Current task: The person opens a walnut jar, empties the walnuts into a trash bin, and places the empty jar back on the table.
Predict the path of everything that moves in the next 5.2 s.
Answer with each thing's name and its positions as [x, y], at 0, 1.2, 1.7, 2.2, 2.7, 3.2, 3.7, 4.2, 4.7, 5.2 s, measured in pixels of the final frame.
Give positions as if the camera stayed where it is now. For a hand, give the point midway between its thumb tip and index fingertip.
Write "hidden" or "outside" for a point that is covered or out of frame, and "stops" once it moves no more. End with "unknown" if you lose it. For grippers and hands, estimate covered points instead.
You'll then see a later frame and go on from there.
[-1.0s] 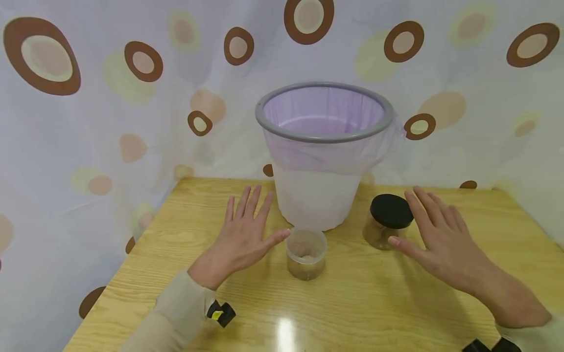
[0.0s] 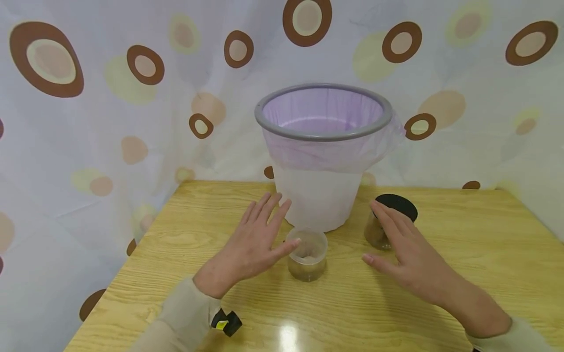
clear plastic jar: [307, 259] [307, 259] [307, 259] [314, 260] [319, 260] [323, 257] [333, 251] [337, 245] [336, 237] [339, 238]
clear plastic lid: [307, 245] [307, 245] [309, 244] [310, 244] [313, 244] [314, 243] [320, 241] [322, 239] [322, 234] [325, 235]
bunch of walnuts: [307, 263] hidden hidden hidden hidden hidden [328, 248] [327, 242] [330, 235] [334, 239]
left hand: [300, 218] [319, 236] [322, 243] [321, 240] [325, 240] [327, 239] [333, 236] [337, 236] [338, 228] [343, 228]
right hand: [369, 226] [338, 245] [326, 255] [315, 249] [316, 247] [319, 244] [331, 241] [337, 237] [340, 230] [345, 235]

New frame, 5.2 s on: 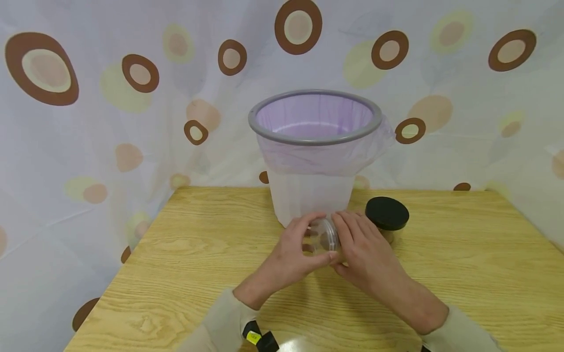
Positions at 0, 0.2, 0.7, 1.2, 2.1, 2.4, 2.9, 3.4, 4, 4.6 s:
clear plastic jar: [332, 240] [334, 243] [336, 245] [337, 247] [335, 246] [338, 253] stops
clear plastic lid: [319, 238] [321, 240] [323, 242] [323, 243] [321, 241] [323, 250] [321, 249] [325, 253] [323, 252] [324, 248]
bunch of walnuts: [328, 241] [330, 244] [335, 251] [335, 254] [334, 252] [336, 258] stops
left hand: [336, 230] [337, 233] [339, 238] [338, 238] [337, 234] [337, 246] [335, 244] [334, 251] [332, 248] [333, 245]
right hand: [338, 237] [337, 238] [337, 241] [335, 244] [333, 243] [334, 248] [333, 247] [336, 250] stops

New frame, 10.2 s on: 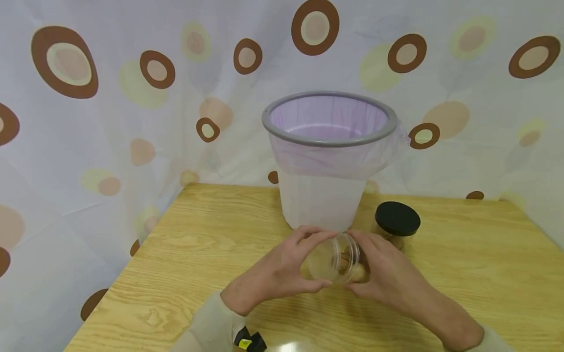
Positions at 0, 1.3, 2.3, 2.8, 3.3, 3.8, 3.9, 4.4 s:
clear plastic jar: [352, 260] [374, 238] [388, 218] [396, 212] [398, 200] [399, 185] [399, 180] [406, 149]
clear plastic lid: [323, 261] [300, 265] [290, 271] stops
bunch of walnuts: [351, 266] [371, 244] [384, 223] [391, 216] [392, 205] [394, 191] [394, 185] [401, 157]
left hand: [337, 255] [312, 258] [305, 265] [300, 237] [289, 200] [275, 156] [274, 145] [289, 114]
right hand: [349, 257] [375, 237] [386, 221] [398, 212] [398, 202] [396, 187] [397, 184] [401, 160]

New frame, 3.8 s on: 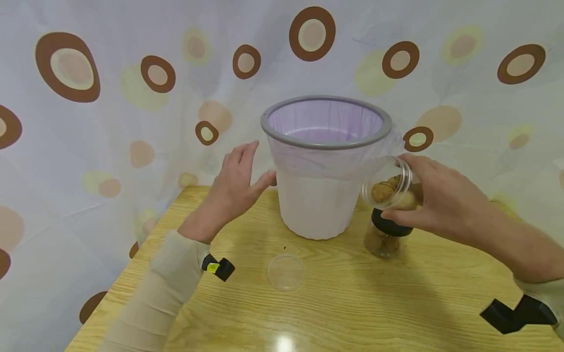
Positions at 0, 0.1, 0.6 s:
clear plastic jar: [393, 186] [393, 182] [399, 152]
bunch of walnuts: [389, 192] [389, 187] [395, 159]
left hand: [274, 158] [273, 148] [287, 118]
right hand: [391, 189] [392, 186] [395, 162]

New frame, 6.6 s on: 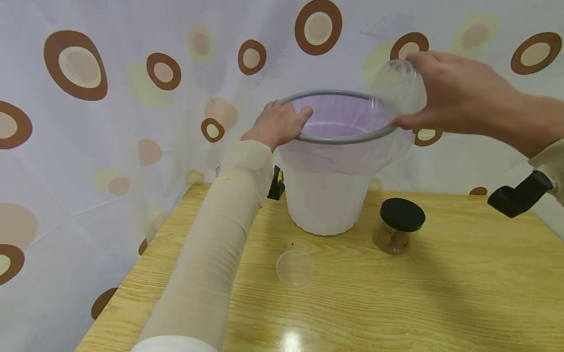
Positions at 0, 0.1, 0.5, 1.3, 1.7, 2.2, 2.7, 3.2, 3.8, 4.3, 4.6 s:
clear plastic jar: [398, 91] [401, 90] [414, 98] [412, 143] [404, 166] [393, 189] [386, 205] [363, 225] [347, 239] [344, 247] [345, 248]
right hand: [403, 99] [407, 100] [416, 107] [409, 152] [400, 170] [389, 189] [381, 204] [360, 221] [345, 232] [344, 236] [345, 240]

